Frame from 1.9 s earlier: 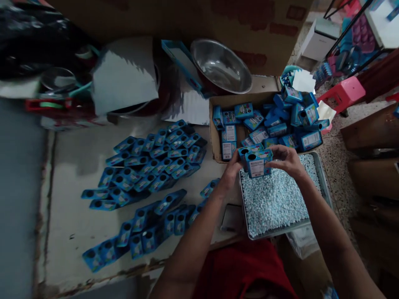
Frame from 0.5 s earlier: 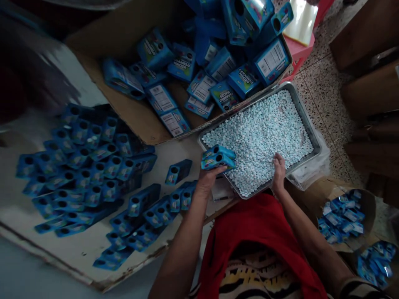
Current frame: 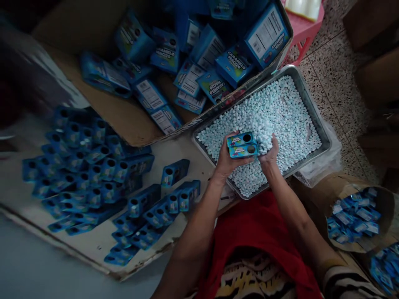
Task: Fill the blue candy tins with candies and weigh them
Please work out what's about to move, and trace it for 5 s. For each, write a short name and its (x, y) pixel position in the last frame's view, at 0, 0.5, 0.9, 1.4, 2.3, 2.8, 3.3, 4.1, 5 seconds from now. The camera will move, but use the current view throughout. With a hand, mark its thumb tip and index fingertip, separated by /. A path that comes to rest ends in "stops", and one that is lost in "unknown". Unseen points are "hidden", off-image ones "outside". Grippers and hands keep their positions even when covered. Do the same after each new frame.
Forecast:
blue candy tin: (240, 140) (236, 145) (235, 149) (234, 147) (221, 147) (223, 148) (217, 147) (222, 147) (226, 143)
blue candy tin: (243, 151) (242, 154) (240, 158) (239, 157) (229, 155) (230, 156) (224, 155) (229, 156) (232, 153)
left hand: (252, 161)/(238, 139) (245, 159)/(231, 143) (244, 162)/(231, 145) (246, 160)/(231, 141) (239, 156)/(218, 143) (236, 158)/(218, 146) (233, 158)/(215, 144) (235, 159)/(216, 146) (242, 159)/(221, 140)
right hand: (272, 134)/(267, 134) (271, 134)/(265, 133) (268, 128)/(251, 136) (262, 144)/(254, 154) (250, 123)/(252, 126) (242, 125)/(238, 136) (230, 137)/(219, 149) (249, 121)/(250, 124) (265, 137)/(267, 132)

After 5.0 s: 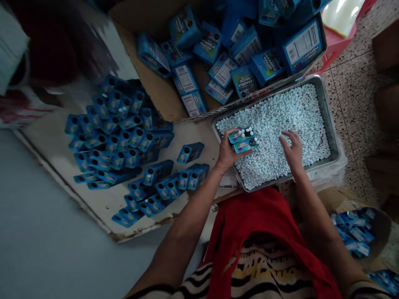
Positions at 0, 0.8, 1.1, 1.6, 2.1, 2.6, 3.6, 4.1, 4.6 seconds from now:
blue candy tin: (241, 135) (244, 134) (243, 138) (243, 140) (247, 139) (231, 137) (259, 126) (245, 127) (142, 139)
left hand: (253, 153)/(236, 132) (248, 149)/(240, 130) (247, 153)/(239, 136) (243, 153)/(241, 136) (258, 156)/(242, 136) (231, 138)/(229, 132) (253, 131)/(260, 121) (243, 132)/(243, 122) (160, 141)/(137, 136)
right hand: (278, 137)/(279, 133) (285, 118)/(283, 125) (274, 115)/(272, 122) (253, 108)/(253, 127) (260, 148)/(258, 133) (270, 125)/(272, 114) (277, 128)/(270, 126) (280, 142)/(281, 137) (267, 148)/(261, 129)

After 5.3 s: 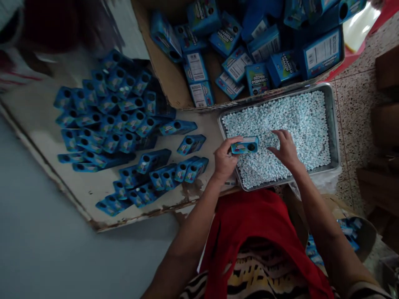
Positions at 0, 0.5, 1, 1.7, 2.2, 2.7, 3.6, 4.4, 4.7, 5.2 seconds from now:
blue candy tin: (244, 146) (244, 147) (252, 146) (245, 147) (253, 146) (254, 135) (177, 196) stops
blue candy tin: (238, 64) (238, 64) (238, 64) (238, 64) (238, 64) (238, 64) (238, 64) (234, 78) (235, 103) (262, 134)
blue candy tin: (258, 79) (258, 79) (258, 79) (258, 79) (258, 79) (258, 79) (258, 79) (277, 95) (278, 116) (271, 146)
left hand: (243, 150)/(242, 142) (242, 151)/(242, 143) (251, 151)/(252, 141) (241, 155)/(241, 144) (250, 153)/(247, 142) (257, 139)/(248, 132) (175, 191)/(151, 190) (237, 90)/(232, 67) (243, 113)/(228, 99) (249, 128)/(254, 134)
right hand: (266, 149)/(266, 134) (268, 153)/(265, 150) (267, 147)/(251, 146) (265, 145)/(259, 140) (281, 145)/(281, 137) (269, 136)/(266, 128) (260, 78)/(252, 75) (287, 103)/(289, 96) (284, 130)/(286, 118) (279, 155)/(282, 145)

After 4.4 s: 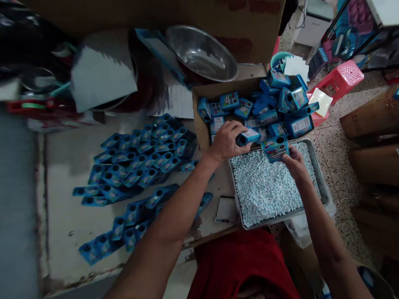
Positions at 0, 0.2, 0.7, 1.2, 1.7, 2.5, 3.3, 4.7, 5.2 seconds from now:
blue candy tin: (248, 137) (249, 153) (265, 172) (248, 181) (245, 176) (258, 177) stops
blue candy tin: (276, 149) (276, 161) (271, 182) (254, 188) (251, 184) (257, 185) (262, 185) (261, 185) (259, 184)
left hand: (249, 143)/(247, 131) (253, 158)/(243, 149) (257, 169)/(258, 172) (253, 184)/(247, 180) (254, 184)/(245, 175) (257, 193)/(256, 175) (262, 189)/(262, 173) (260, 190)/(259, 173) (259, 187)/(259, 172)
right hand: (282, 154)/(282, 148) (281, 170)/(282, 161) (278, 189)/(280, 181) (267, 187)/(268, 187) (286, 180)/(287, 172) (294, 170)/(287, 170) (291, 172)/(278, 174) (288, 166)/(279, 170) (278, 177)/(266, 172)

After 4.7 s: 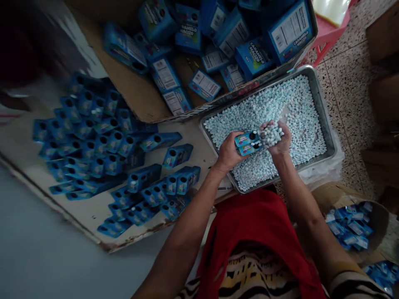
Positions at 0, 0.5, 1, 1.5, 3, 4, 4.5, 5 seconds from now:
blue candy tin: (246, 139) (244, 140) (229, 137) (240, 140) (237, 148) (226, 150) (217, 139) (213, 143)
blue candy tin: (251, 149) (247, 148) (235, 146) (246, 149) (243, 157) (238, 156) stops
left hand: (250, 154)/(244, 135) (248, 151)/(243, 134) (236, 151)/(226, 133) (246, 156)/(237, 137) (248, 159)/(232, 142) (225, 155)/(221, 142) (223, 144)/(218, 134) (215, 149)/(210, 140)
right hand: (280, 119)/(268, 125) (257, 136)/(242, 132) (255, 154)/(259, 136) (282, 120)/(275, 123) (257, 118)/(262, 104) (266, 125)/(272, 129) (252, 98)/(253, 117) (236, 94)/(243, 117)

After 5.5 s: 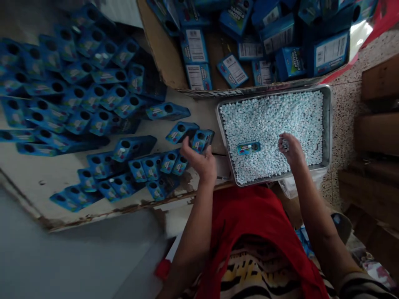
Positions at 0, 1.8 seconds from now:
blue candy tin: (233, 71) (241, 52)
blue candy tin: (199, 77) (196, 47)
left hand: (210, 145)/(191, 138) (223, 75)/(212, 54)
right hand: (280, 132)/(281, 137) (253, 72)/(252, 58)

